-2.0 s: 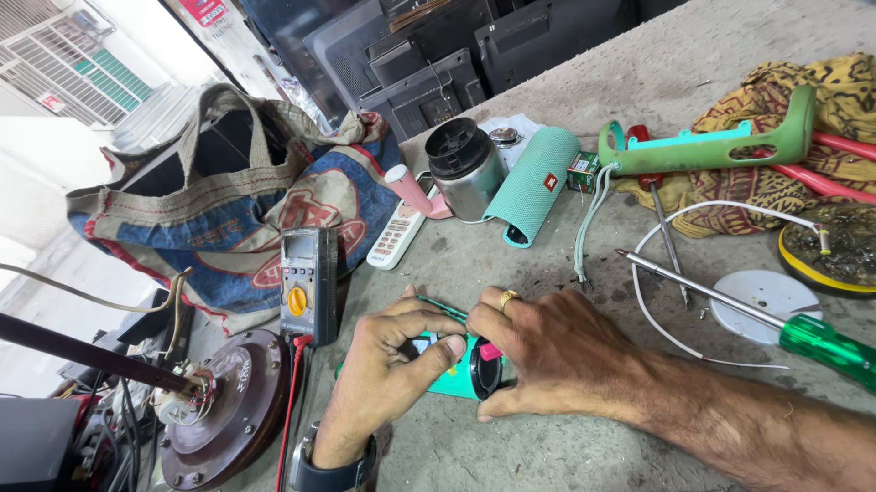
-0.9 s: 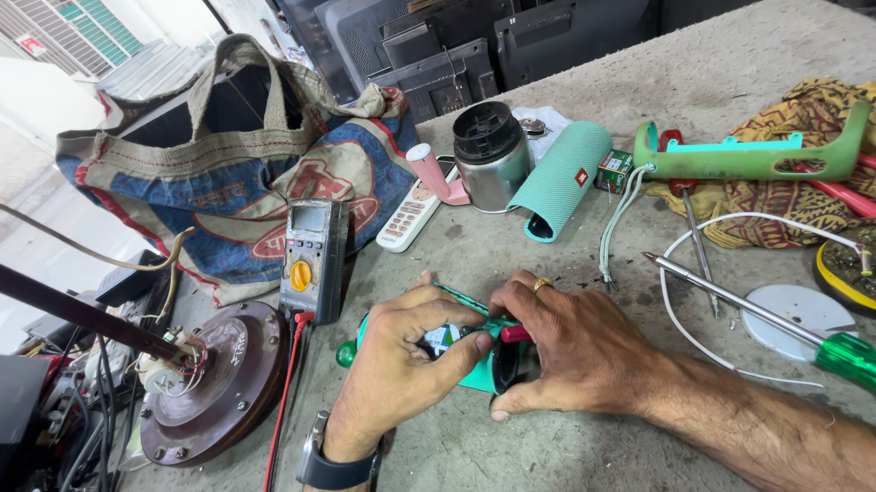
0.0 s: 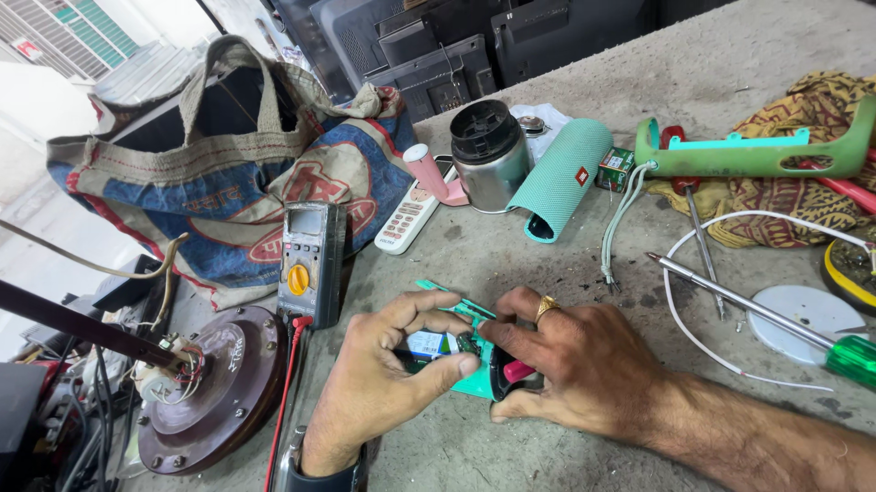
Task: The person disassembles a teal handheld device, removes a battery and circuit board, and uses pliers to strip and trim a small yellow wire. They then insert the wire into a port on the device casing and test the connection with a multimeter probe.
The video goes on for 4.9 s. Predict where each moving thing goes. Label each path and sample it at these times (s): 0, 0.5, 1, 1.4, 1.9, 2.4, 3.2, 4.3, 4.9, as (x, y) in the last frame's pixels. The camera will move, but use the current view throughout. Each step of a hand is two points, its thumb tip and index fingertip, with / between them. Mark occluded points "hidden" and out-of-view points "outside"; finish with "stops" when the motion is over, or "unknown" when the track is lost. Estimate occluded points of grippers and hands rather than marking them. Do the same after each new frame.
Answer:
opened teal speaker body: (438, 348) (409, 382) (406, 388) (412, 381) (419, 374) (401, 379) (398, 391) stops
small pink screwdriver: (516, 369) (509, 406) (492, 411) (483, 402) (482, 386) (468, 380) (464, 381) (470, 373) (532, 319)
left hand: (472, 359)/(460, 296) (452, 389)/(414, 291) (454, 361)/(436, 307) (473, 358)/(441, 327) (480, 349)/(455, 319) (427, 353)/(444, 324) (419, 395)/(433, 357) (417, 394)/(427, 361) (392, 343)/(388, 327)
right hand: (504, 422)/(489, 329) (487, 446)/(481, 356) (486, 446)/(477, 353) (494, 449)/(478, 350) (495, 447)/(489, 349) (493, 421)/(476, 328) (492, 372)/(482, 344) (489, 382)/(483, 341) (569, 294)/(582, 263)

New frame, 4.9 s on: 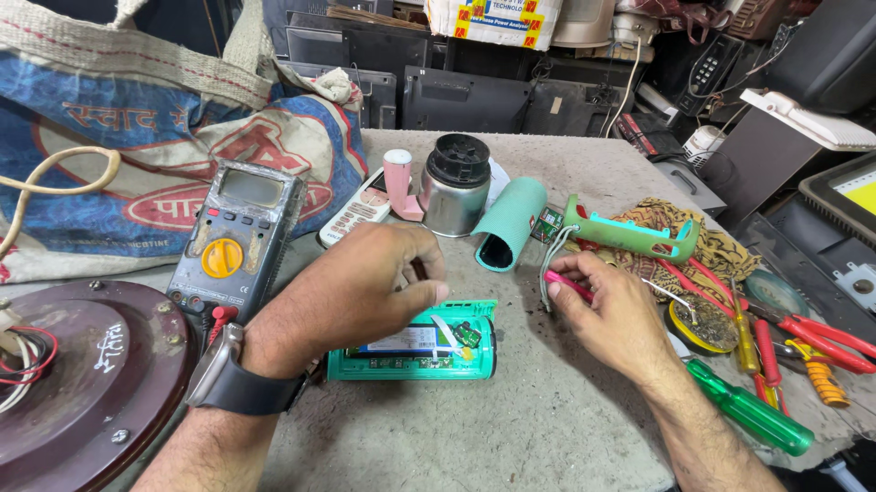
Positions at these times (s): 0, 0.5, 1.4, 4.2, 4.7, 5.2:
small pink screwdriver: (575, 288) (528, 305) (554, 332) stops
left hand: (440, 297)/(432, 283) (441, 262)/(419, 263) outside/(681, 478) unknown
right hand: (552, 289)/(558, 269) (522, 306)/(535, 278) (693, 393)/(734, 354) outside/(663, 461) (633, 489)/(648, 460) (625, 488)/(642, 457)

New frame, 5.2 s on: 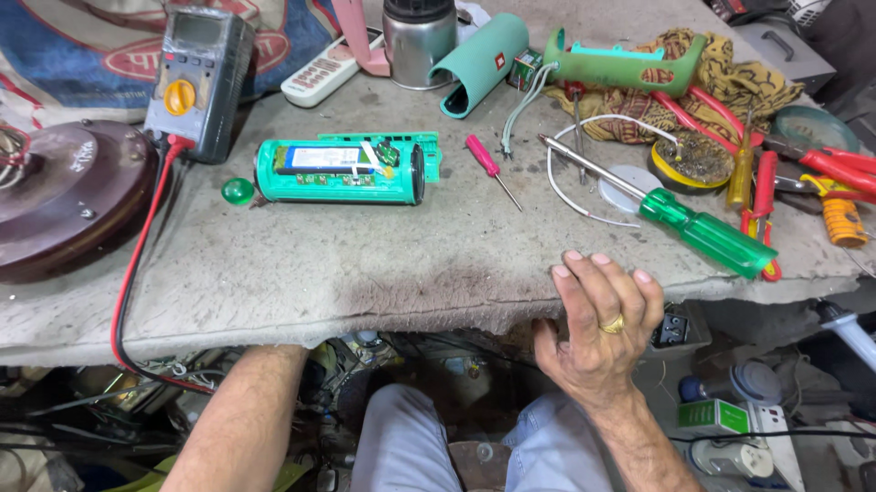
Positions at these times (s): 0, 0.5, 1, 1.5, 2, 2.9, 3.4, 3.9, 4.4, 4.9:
small yellow wired connector: hidden hidden (443, 416) (520, 395) (504, 402) (509, 280) (513, 181) (496, 173) (486, 173) (501, 185)
red-and-yellow handled cutting pliers: (810, 184) (810, 184) (810, 184) (810, 184) (810, 184) (810, 184) (810, 184) (802, 178) (854, 85) (860, 384)
left hand: (332, 245)/(327, 239) (339, 260)/(337, 251) (435, 422)/(422, 379) (467, 420)/(457, 362) (480, 411)/(474, 401) (478, 299)/(474, 261) (501, 178)/(515, 175) (488, 178)/(511, 165) (476, 176)/(500, 165) (490, 189)/(516, 171)
right hand: (556, 311)/(558, 271) (544, 310)/(557, 269) (473, 433)/(481, 385) (533, 408)/(518, 386) (521, 419)/(509, 390) (510, 299)/(505, 270) (629, 202)/(653, 159) (796, 202)/(788, 174) (857, 105)/(872, 75) (848, 359)/(841, 329)

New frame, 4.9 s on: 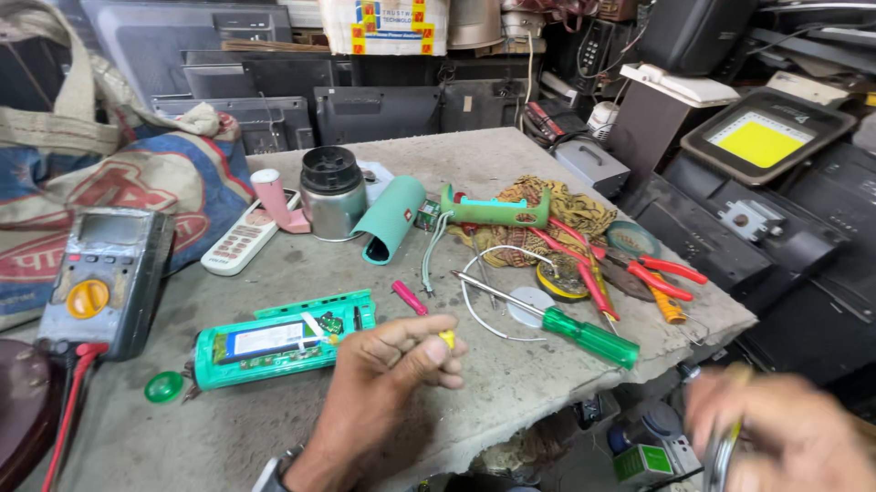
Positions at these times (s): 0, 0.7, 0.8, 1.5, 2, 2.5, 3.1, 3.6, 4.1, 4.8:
small yellow wired connector: (446, 339) (470, 412) (469, 417) (472, 423) (472, 425) (476, 432) (475, 434) (473, 437) (469, 422) (446, 402)
red-and-yellow handled cutting pliers: (723, 451) outside (594, 475) (553, 470) (559, 470) (560, 473) (561, 474) (560, 474) (548, 461) (510, 398)
left hand: (440, 347)/(454, 323) (464, 425)/(473, 404) (463, 428)/(473, 406) (462, 429)/(478, 414) (464, 436)/(477, 412) (465, 439)/(480, 423) (464, 439)/(478, 426) (467, 440)/(480, 434) (464, 432)/(480, 420) (443, 416)/(443, 394)
right hand: (710, 436)/(699, 411) (557, 486)/(555, 423) outside/(580, 418) outside/(527, 401) outside/(528, 399) outside/(531, 404) outside/(529, 407) outside/(528, 415) outside/(516, 402) (502, 439)/(518, 369)

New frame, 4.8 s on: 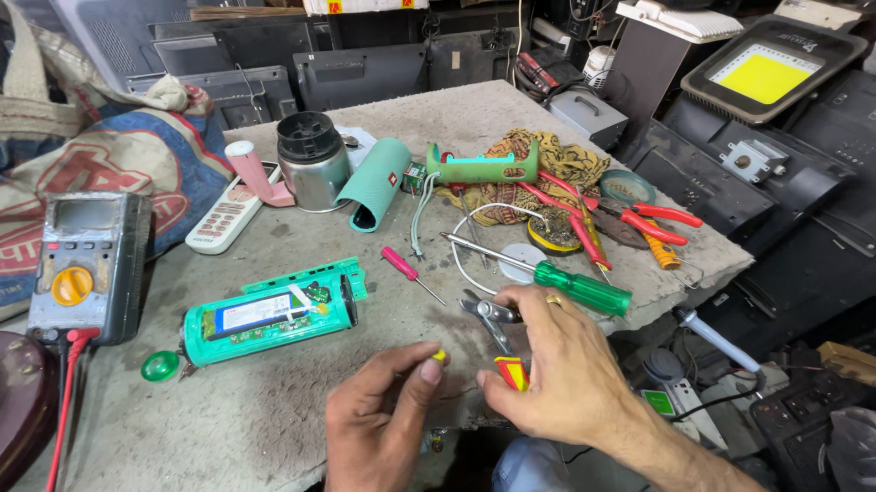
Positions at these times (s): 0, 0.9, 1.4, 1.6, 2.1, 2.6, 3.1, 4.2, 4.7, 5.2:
small yellow wired connector: (439, 357) (446, 355) (442, 357) (432, 351) (411, 354) (417, 350) hidden (432, 359) (409, 361) (416, 370)
red-and-yellow handled cutting pliers: (505, 348) (512, 388) (510, 391) (498, 392) (481, 400) (479, 391) (488, 398) (496, 406) (511, 438) (502, 424)
left hand: (437, 369)/(437, 349) (437, 365)/(433, 353) (437, 366)/(427, 359) (433, 361)/(418, 350) (415, 373)/(403, 364) (417, 363)/(439, 351) (427, 366)/(446, 353) (428, 383)/(434, 354) (394, 367)/(419, 354) (400, 375)/(424, 361)
right hand: (498, 388)/(511, 320) (509, 420)/(487, 342) (512, 417)/(488, 346) (500, 417)/(484, 342) (486, 426)/(484, 362) (479, 409)/(478, 354) (483, 427)/(481, 369) (490, 432)/(494, 364) (521, 487)/(475, 460) (512, 463)/(472, 448)

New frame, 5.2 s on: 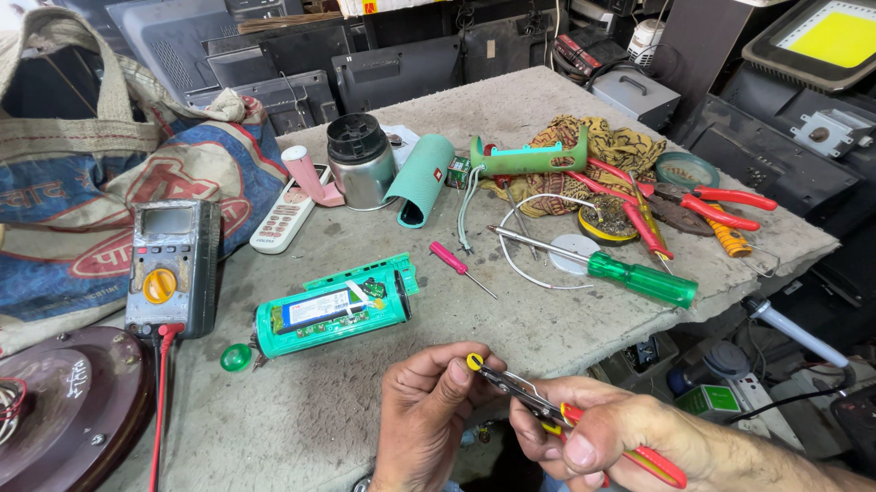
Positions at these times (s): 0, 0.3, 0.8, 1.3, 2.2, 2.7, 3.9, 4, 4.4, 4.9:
small yellow wired connector: (475, 362) (478, 365) (483, 357) (451, 341) (463, 354) (468, 366) (464, 383) (465, 381) (464, 374) (475, 380)
red-and-yellow handled cutting pliers: (569, 417) (573, 418) (563, 425) (550, 425) (525, 424) (528, 431) (528, 451) (528, 448) (532, 448) (544, 443)
left hand: (460, 367)/(482, 353) (472, 371)/(484, 356) (478, 363)/(484, 346) (441, 350)/(461, 333) (459, 358)/(469, 345) (466, 375)/(472, 353) (462, 388)/(470, 369) (461, 387)/(471, 368) (466, 378)/(471, 361) (480, 383)/(481, 361)
right hand: (584, 456)/(538, 440) (588, 460)/(544, 442) (561, 474)/(547, 446) (532, 467)/(534, 393) (507, 465)/(509, 349) (513, 475)/(517, 350) (519, 475)/(495, 402) (514, 476)/(481, 406) (521, 491)/(485, 405) outside/(508, 386)

